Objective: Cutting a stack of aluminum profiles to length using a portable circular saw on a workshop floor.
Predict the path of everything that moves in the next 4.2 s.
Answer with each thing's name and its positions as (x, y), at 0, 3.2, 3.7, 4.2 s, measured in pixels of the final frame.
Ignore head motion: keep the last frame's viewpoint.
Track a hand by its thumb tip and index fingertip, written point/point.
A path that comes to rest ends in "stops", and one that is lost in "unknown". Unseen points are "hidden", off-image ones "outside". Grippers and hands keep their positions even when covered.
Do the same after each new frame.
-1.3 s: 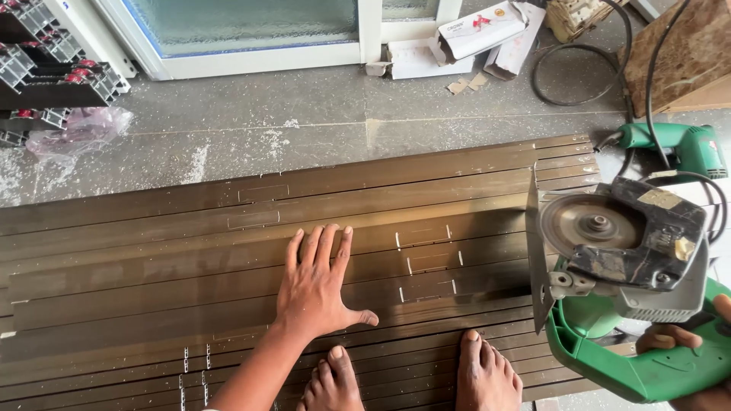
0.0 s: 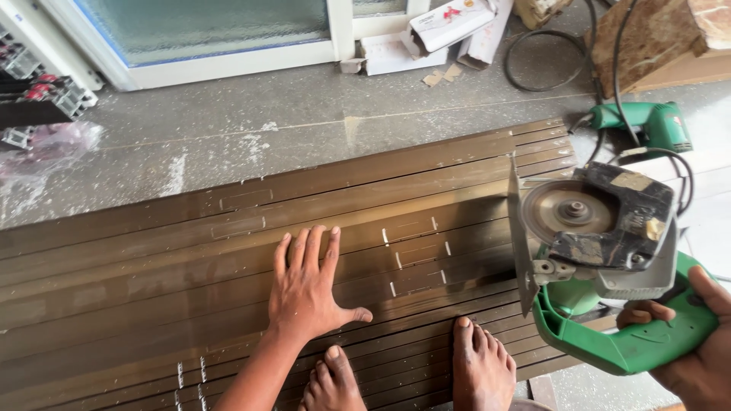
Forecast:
green portable circular saw: (609, 260) hidden hidden (597, 277)
left hand: (372, 324)/(334, 226) (363, 338)/(325, 243) (365, 339)/(328, 242) (370, 338)/(332, 236)

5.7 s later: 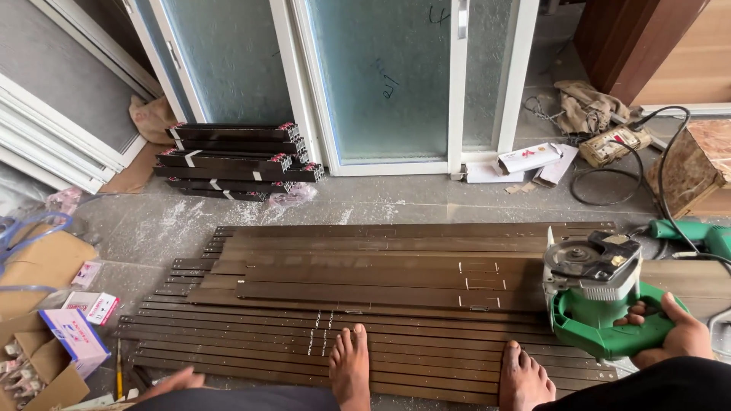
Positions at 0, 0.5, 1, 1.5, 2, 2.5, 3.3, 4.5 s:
green portable circular saw: hidden (616, 291) (640, 308) (682, 303) (631, 220) (591, 240) (564, 235) outside
bunch of bronze aluminum profiles with bold white marks: (482, 283) (482, 283) (482, 283) (485, 280) (412, 283) (395, 282) (370, 285) (357, 277)
left hand: (306, 355)/(303, 333) (369, 292)/(360, 257) (411, 296)/(410, 239) (406, 298)/(412, 241) (333, 298)/(351, 243) (384, 301)/(390, 237) (383, 310)/(399, 253) (376, 320)/(399, 263)

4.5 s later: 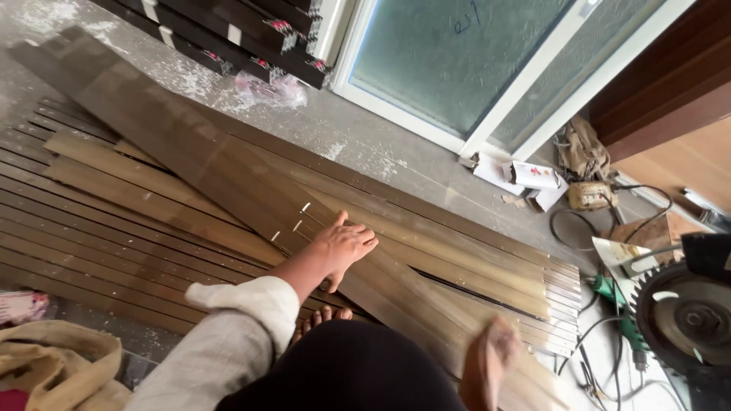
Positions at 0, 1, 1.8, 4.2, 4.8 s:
green portable circular saw: (688, 320) (501, 228) (447, 201) hidden hidden
bunch of bronze aluminum profiles with bold white marks: (314, 234) (310, 257) (325, 245) (325, 245) (323, 264)
left hand: (333, 298)/(377, 241) (326, 313)/(353, 241) (334, 326)/(325, 310) (349, 311)/(405, 251) (262, 257)/(325, 208)
right hand: (525, 298)/(522, 282) (424, 290)/(432, 274) (408, 274)/(407, 249) unknown

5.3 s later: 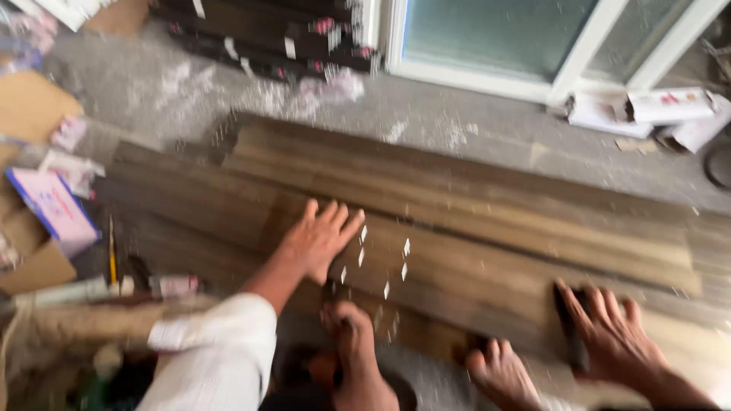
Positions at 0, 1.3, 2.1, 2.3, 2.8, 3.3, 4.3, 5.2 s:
bunch of bronze aluminum profiles with bold white marks: (383, 265) (400, 322) stops
bunch of bronze aluminum profiles: hidden (400, 268) (433, 262) (438, 272) (449, 274) (512, 283) (503, 282) (498, 279)
bunch of bronze aluminum profiles: (440, 200) (440, 200) (440, 200) (440, 200) (440, 200) (440, 200) (440, 200) (421, 194)
left hand: (320, 281)/(362, 211) (333, 248)/(350, 220) (385, 261)/(407, 208) (379, 260)/(412, 197) (410, 271)/(437, 210) (475, 290)/(499, 223) (514, 268)/(513, 253) (398, 210)/(432, 157)
right hand: (578, 368)/(568, 282) (541, 316)/(544, 259) (565, 312)/(574, 243) (552, 309)/(562, 234) (599, 322)/(591, 239) (686, 349)/(670, 258) (619, 323)/(626, 293) (589, 300)/(601, 253)

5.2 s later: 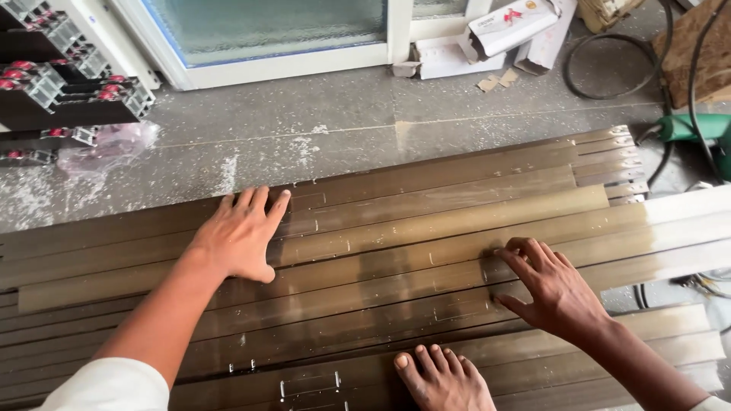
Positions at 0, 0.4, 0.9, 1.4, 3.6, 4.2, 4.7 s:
bunch of bronze aluminum profiles: (411, 285) (442, 271) stops
bunch of bronze aluminum profiles: (299, 223) (361, 206) (426, 198) (401, 186) stops
left hand: (263, 276)/(283, 191) (330, 256)/(345, 173) (403, 235)/(409, 162) (260, 208)/(228, 194) unknown
right hand: (497, 300)/(494, 245) (510, 294)/(515, 239) (514, 277)/(527, 229) (495, 254)/(502, 210) outside (394, 352)/(383, 318) (381, 360)/(378, 333)

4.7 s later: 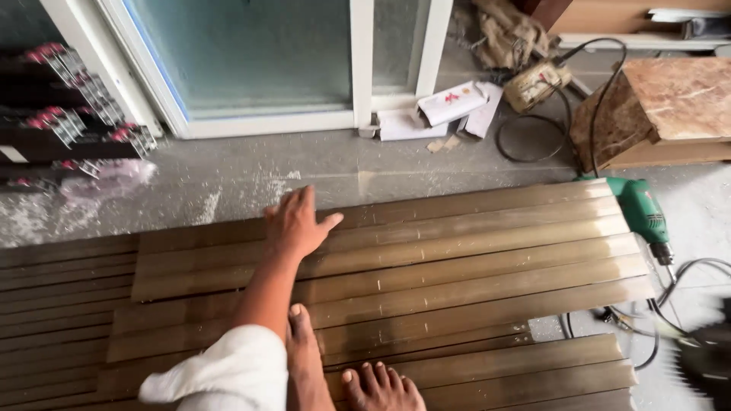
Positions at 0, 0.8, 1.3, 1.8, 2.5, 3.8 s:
green portable circular saw: (708, 365) (526, 321) (510, 311) (506, 306) (500, 301) (497, 301)
left hand: (338, 217)/(310, 189) (357, 232)/(323, 197) (356, 229)/(320, 197) (354, 230)/(318, 198) (354, 230)/(318, 197) (348, 227)/(313, 196)
right hand: (359, 387)/(357, 361) (519, 354)/(517, 337) (513, 336)/(517, 318) (512, 330)/(513, 320) (511, 339)/(508, 334) (503, 328)/(502, 326)

